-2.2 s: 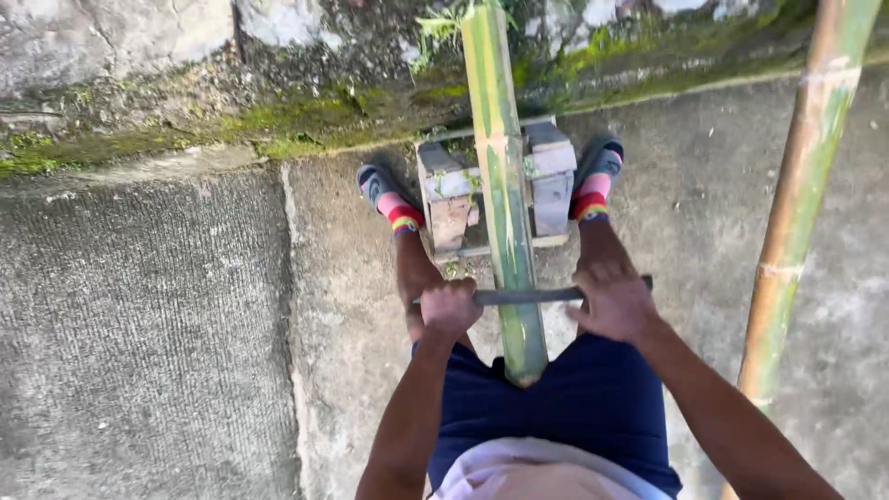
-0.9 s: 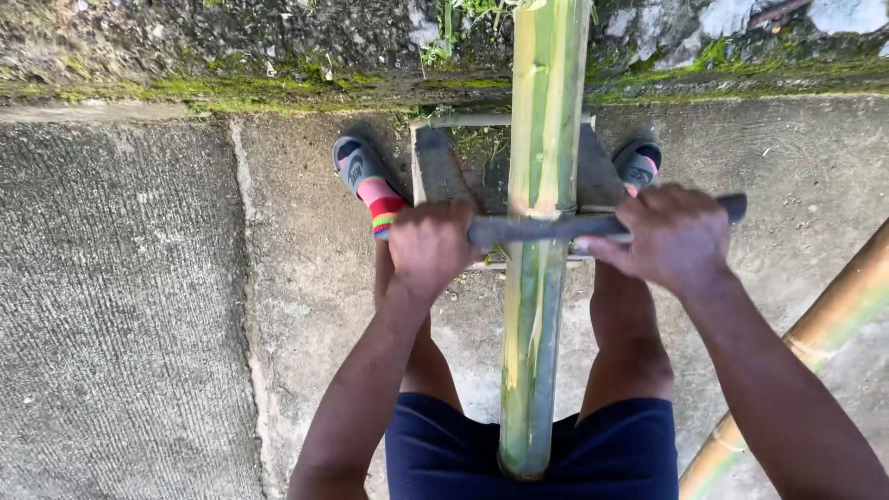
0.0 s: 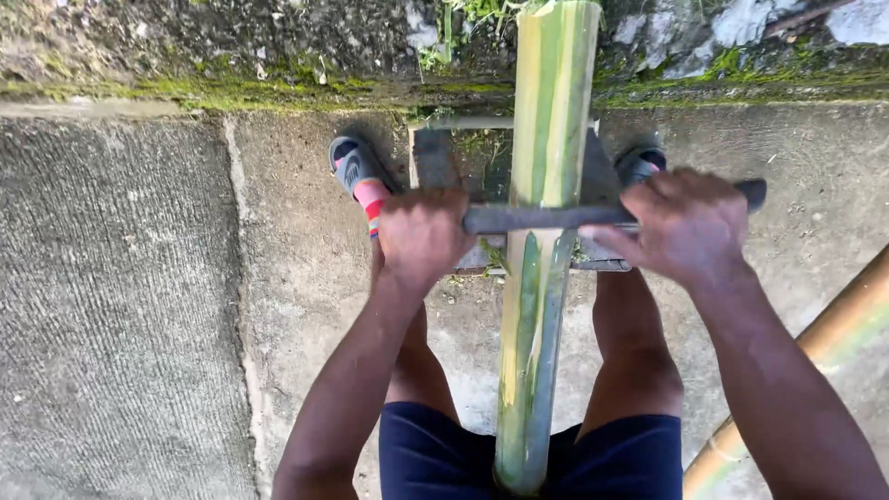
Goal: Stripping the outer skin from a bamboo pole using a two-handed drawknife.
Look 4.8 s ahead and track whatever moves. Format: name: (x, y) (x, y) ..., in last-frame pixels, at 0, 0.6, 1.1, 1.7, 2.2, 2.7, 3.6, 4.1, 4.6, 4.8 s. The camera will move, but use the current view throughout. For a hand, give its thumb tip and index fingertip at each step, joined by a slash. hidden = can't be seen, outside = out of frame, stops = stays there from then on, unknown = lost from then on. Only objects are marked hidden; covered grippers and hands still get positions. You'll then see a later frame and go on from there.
dark metal drawknife: (561, 217) (563, 38) (575, 132) (575, 196) (574, 223) (571, 228) (565, 288) (571, 190) (570, 308) (570, 250)
left hand: (460, 217)/(459, 196) (456, 41)/(453, 49) (471, 132)/(465, 139) (485, 197)/(481, 191) (477, 210)/(469, 223) (474, 207)/(469, 195) (493, 240)/(481, 238) (492, 182)/(473, 165) (499, 268)/(467, 282) (484, 234)/(466, 242)
right hand: (582, 231)/(647, 220) (599, 60)/(655, 55) (600, 154)/(660, 134) (611, 211)/(670, 196) (615, 244)/(687, 245) (591, 272)/(651, 260) (586, 293)/(646, 299) (604, 226)/(669, 230) (592, 327)/(649, 321) (592, 280)/(653, 270)

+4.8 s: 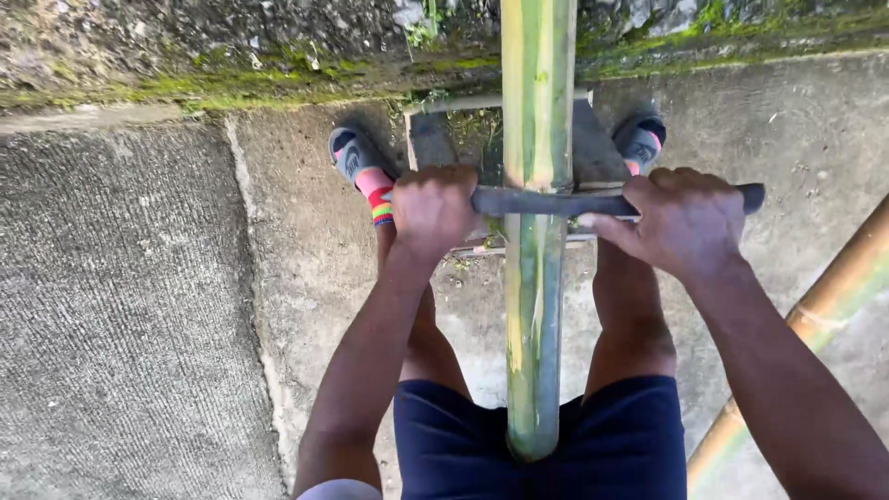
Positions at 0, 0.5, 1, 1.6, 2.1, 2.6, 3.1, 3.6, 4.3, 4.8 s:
dark metal drawknife: (567, 204) (581, 157) (582, 180) (580, 106) (573, 205) (572, 31) (575, 183) (578, 162) (573, 7) (585, 217)
left hand: (482, 192)/(465, 200) (482, 150)/(476, 149) (483, 184)/(473, 180) (483, 99)/(468, 108) (476, 197)/(474, 191) (466, 50)/(453, 41) (481, 188)/(475, 186) (482, 175)/(472, 168) (468, 33)/(462, 30) (484, 203)/(479, 200)
right hand: (589, 234)/(648, 222) (604, 184)/(659, 171) (596, 210)/(654, 192) (613, 132)/(679, 124) (606, 222)/(655, 212) unknown

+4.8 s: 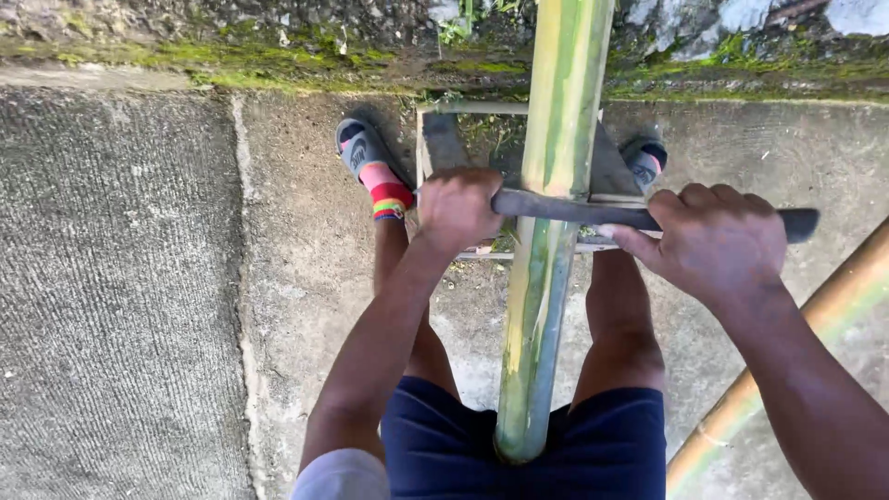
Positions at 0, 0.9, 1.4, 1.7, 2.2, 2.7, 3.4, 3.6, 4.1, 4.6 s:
dark metal drawknife: (597, 214) (596, 233) (596, 199) (594, 192) (593, 157) (600, 199) (594, 46) (588, 129) (591, 187) (587, 201)
left hand: (493, 196)/(489, 192) (507, 162)/(495, 174) (493, 145)/(486, 154) (493, 135)/(488, 138) (493, 139)/(483, 146) (500, 146)/(489, 164) unknown
right hand: (612, 232)/(671, 224) (612, 243)/(674, 246) (611, 235)/(673, 238) (611, 221)/(672, 215) (611, 210)/(665, 201) (619, 218)/(674, 214) (638, 87)/(700, 83) (624, 156)/(682, 157) (613, 206)/(661, 184) unknown

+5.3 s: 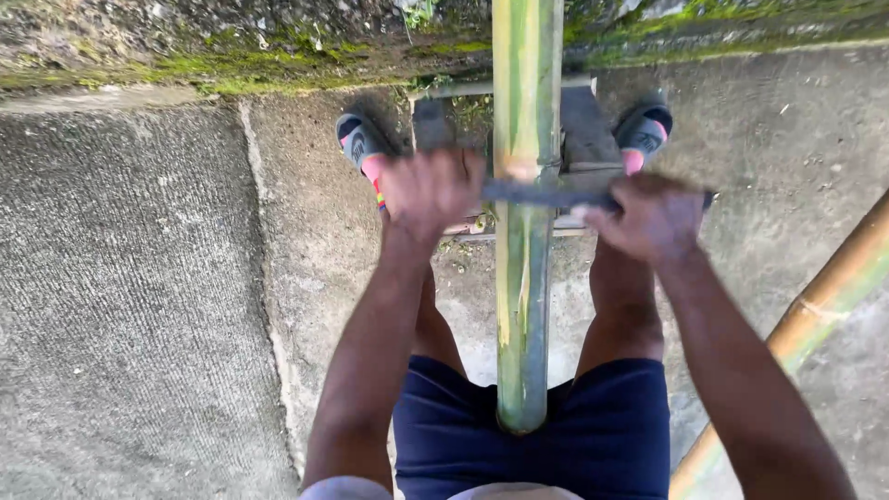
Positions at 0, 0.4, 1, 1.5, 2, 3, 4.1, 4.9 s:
dark metal drawknife: (550, 196) (548, 107) (546, 231) (535, 260) (542, 165) (536, 91) (529, 177) (550, 38)
left hand: (466, 152)/(452, 175) (453, 59)/(430, 98) (459, 184)/(451, 205) (453, 222)/(443, 237) (445, 120)/(438, 146) (447, 91)/(431, 108) (437, 138)/(429, 158) outside/(430, 13)
right hand: (575, 217)/(625, 210) (580, 129)/(640, 127) (576, 247)/(631, 245) (563, 275)/(611, 267) (571, 184)/(628, 177) (579, 122)/(628, 100) (558, 198)/(615, 188) (580, 70)/(644, 43)

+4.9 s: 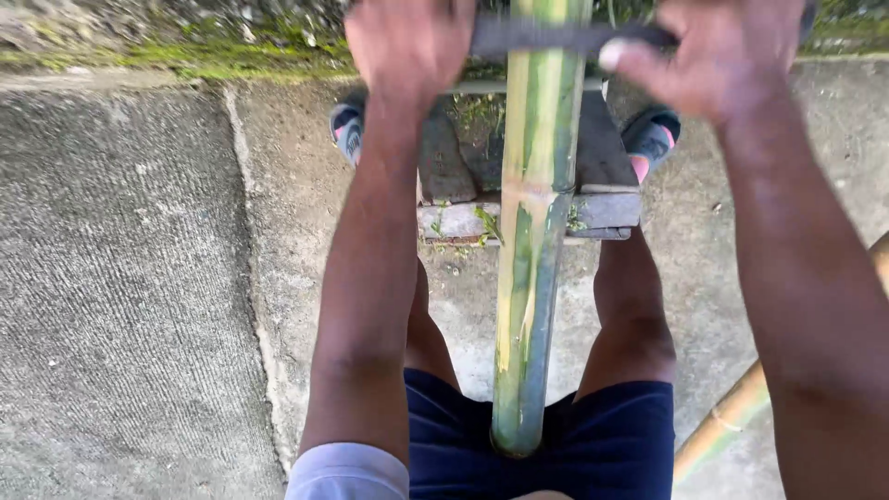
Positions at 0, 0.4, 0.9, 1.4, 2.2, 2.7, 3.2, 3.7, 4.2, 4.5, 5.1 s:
dark metal drawknife: (572, 36) (569, 214) (565, 200) (571, 146) (580, 53) (575, 196) (584, 23) (587, 153) (572, 188) (567, 198) (565, 158)
left hand: outside/(436, 4) (467, 163)/(458, 185) (484, 137)/(470, 163) unknown
right hand: (603, 72)/(675, 45) (594, 247)/(656, 244) (603, 225)/(653, 219) unknown

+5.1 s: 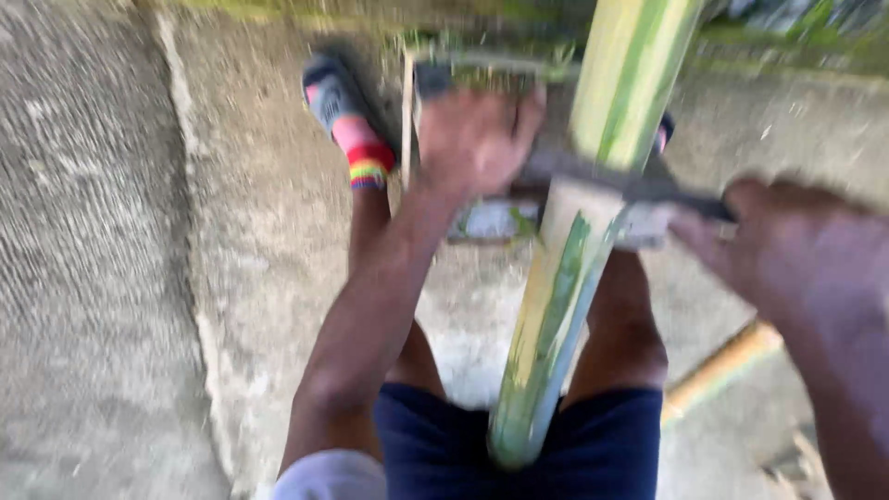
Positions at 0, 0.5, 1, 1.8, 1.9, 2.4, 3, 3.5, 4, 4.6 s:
dark metal drawknife: (639, 187) (648, 126) (653, 188) outside (680, 103) (677, 112) (703, 63) (647, 175) (641, 242) (634, 315)
left hand: (542, 101)/(515, 125) (544, 48)/(519, 88) (558, 99)/(523, 145) unknown
right hand: (677, 236)/(759, 246) (694, 173)/(769, 166) (697, 207)/(761, 212) (742, 92)/(803, 78) (718, 144)/(787, 143) (718, 147)/(777, 149) (724, 123)/(791, 113) (673, 195)/(728, 199) (727, 41)/(791, 19) (646, 323)/(684, 310)

